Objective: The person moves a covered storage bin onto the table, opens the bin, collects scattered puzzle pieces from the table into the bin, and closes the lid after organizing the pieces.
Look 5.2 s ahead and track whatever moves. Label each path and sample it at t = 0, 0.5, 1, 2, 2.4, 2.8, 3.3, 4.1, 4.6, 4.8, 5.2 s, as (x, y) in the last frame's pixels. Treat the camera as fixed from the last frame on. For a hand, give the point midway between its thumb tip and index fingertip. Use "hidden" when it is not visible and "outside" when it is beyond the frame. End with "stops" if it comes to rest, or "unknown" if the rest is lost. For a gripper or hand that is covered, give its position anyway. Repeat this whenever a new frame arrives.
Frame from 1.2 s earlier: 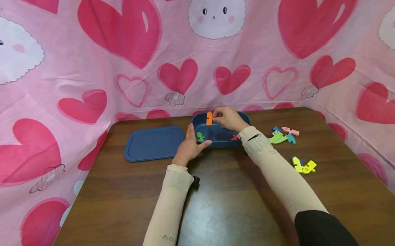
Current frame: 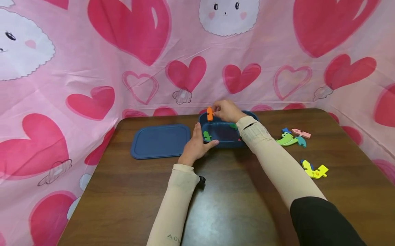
orange puzzle piece: (210, 114) (209, 116) (209, 124) (209, 129) stops
teal puzzle piece: (302, 141) (302, 141) (302, 141) (302, 141) (302, 141) (302, 141) (302, 141) (305, 146) (306, 146) (305, 144) (298, 133)
right hand: (213, 114) (212, 116) (212, 122) (216, 123) (227, 114) (259, 114) (303, 139) (315, 148) (317, 149) (317, 148) (308, 140)

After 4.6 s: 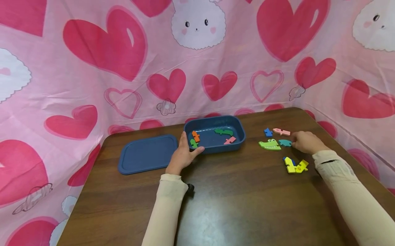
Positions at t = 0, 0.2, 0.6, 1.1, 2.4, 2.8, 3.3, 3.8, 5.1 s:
teal puzzle piece: (285, 143) (284, 142) (276, 132) (255, 128) (210, 126) (206, 126) (203, 123) (204, 128) (203, 134)
right hand: (295, 145) (294, 145) (285, 137) (264, 132) (217, 130) (214, 129) (211, 126) (211, 129) (216, 127)

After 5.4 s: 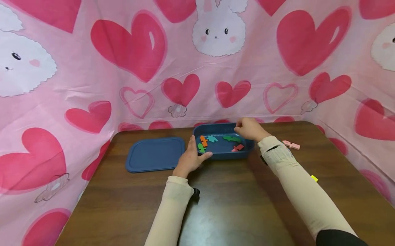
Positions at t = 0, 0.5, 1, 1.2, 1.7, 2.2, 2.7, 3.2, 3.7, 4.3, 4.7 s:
light green crocodile head puzzle piece: (280, 157) (280, 157) (279, 158) (277, 158) (267, 158) (264, 158) (262, 161) (262, 161) (259, 161) (264, 144) (260, 134)
right hand: (238, 131) (271, 139) (281, 154) (281, 156) (275, 160) (269, 162) (269, 155) (268, 157) (267, 158) (278, 150) (272, 139)

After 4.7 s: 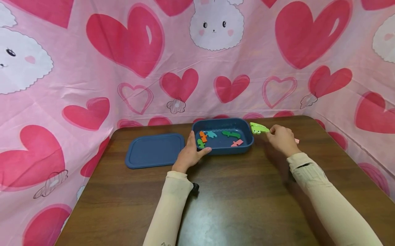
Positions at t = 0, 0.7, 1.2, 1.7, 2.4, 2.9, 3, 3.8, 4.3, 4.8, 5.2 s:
light green crocodile head puzzle piece: (259, 128) (227, 133) (218, 138) stops
small blue puzzle piece: (276, 138) (276, 138) (276, 138) (276, 138) (276, 138) (276, 138) (278, 139) (268, 133) (253, 126) (243, 126) (241, 124)
right hand: (271, 134) (238, 135) (229, 139) (228, 142) (246, 126) unknown

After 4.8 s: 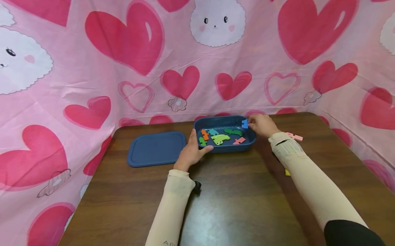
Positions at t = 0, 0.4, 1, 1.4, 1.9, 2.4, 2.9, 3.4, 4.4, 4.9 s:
small blue puzzle piece: (245, 124) (243, 122) (244, 121) (244, 122) (237, 131) stops
light pink pointed puzzle piece: (295, 137) (295, 137) (295, 137) (295, 137) (295, 137) (292, 136) (290, 135) (276, 138) (267, 139) (259, 130)
right hand: (250, 124) (248, 122) (249, 121) (249, 122) (250, 122) (281, 129) (297, 137) (281, 136) (272, 140) (264, 131)

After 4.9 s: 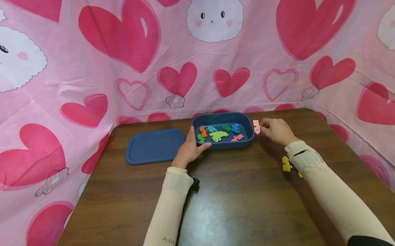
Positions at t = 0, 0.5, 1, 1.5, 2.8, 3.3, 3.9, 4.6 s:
light pink pointed puzzle piece: (257, 127) (249, 128) (240, 131) (240, 131) (241, 138) (241, 138) (241, 138) hidden
yellow pointed puzzle piece: (286, 164) (286, 164) hidden hidden (287, 163) (270, 160) (261, 140) (242, 132)
right hand: (262, 128) (254, 130) (245, 133) (245, 134) (292, 164) (278, 166) (267, 146) (246, 137)

